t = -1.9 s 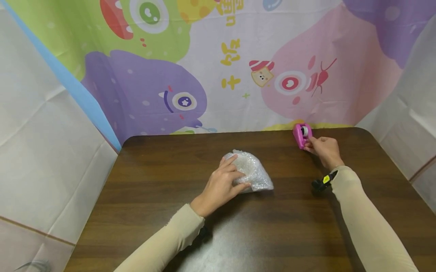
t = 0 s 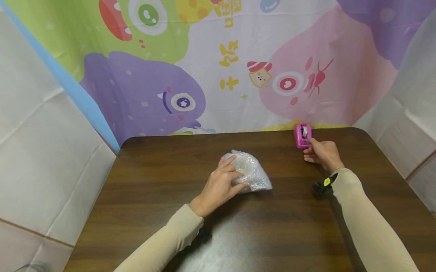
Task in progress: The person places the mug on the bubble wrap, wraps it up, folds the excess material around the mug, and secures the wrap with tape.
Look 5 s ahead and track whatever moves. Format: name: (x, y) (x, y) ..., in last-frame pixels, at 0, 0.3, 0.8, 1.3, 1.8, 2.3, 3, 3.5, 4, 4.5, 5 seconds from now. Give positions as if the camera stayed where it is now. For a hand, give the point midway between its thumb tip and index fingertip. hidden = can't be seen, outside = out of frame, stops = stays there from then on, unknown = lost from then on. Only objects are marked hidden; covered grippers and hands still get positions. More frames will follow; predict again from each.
strip of clear tape: hidden hidden (308, 154) (310, 156) (313, 152) (312, 148) (305, 143) stops
right hand: (302, 144) (301, 147) (304, 149) (309, 146) (316, 145) (308, 143) (300, 143) (299, 143) (300, 143) (301, 147) (301, 143)

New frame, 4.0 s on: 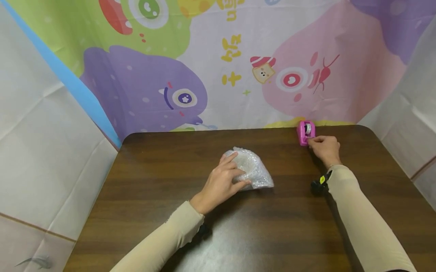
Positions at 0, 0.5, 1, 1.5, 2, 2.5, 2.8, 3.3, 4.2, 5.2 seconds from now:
strip of clear tape: (308, 140) (309, 144) (310, 143) (293, 146) (276, 163) (262, 168) (252, 174) (249, 180) hidden hidden
right hand: (303, 141) (305, 145) (304, 140) (287, 143) (271, 148) (255, 153) (244, 160) (242, 165) (238, 168) (238, 165)

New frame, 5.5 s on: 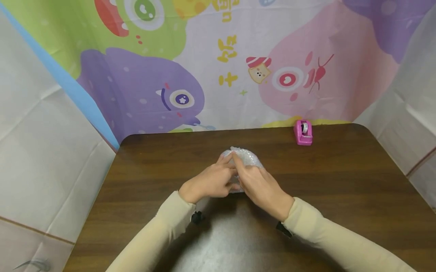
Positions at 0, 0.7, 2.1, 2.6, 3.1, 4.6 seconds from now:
right hand: (235, 165) (243, 175) (247, 181) (251, 179) (252, 173) (250, 170)

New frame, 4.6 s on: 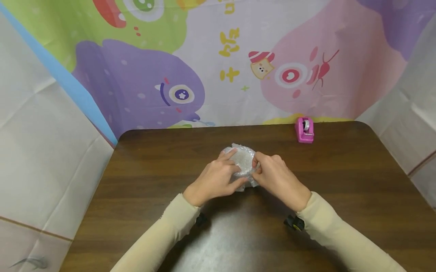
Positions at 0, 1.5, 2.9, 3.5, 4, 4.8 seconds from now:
bubble-wrapped mug: (242, 166) (243, 166) (243, 168) (243, 168) (242, 168) (234, 172)
left hand: (239, 175) (238, 177) (240, 172) (230, 166) (224, 167) (216, 161)
right hand: (251, 168) (243, 173) (243, 167) (254, 166) (255, 170) (240, 183)

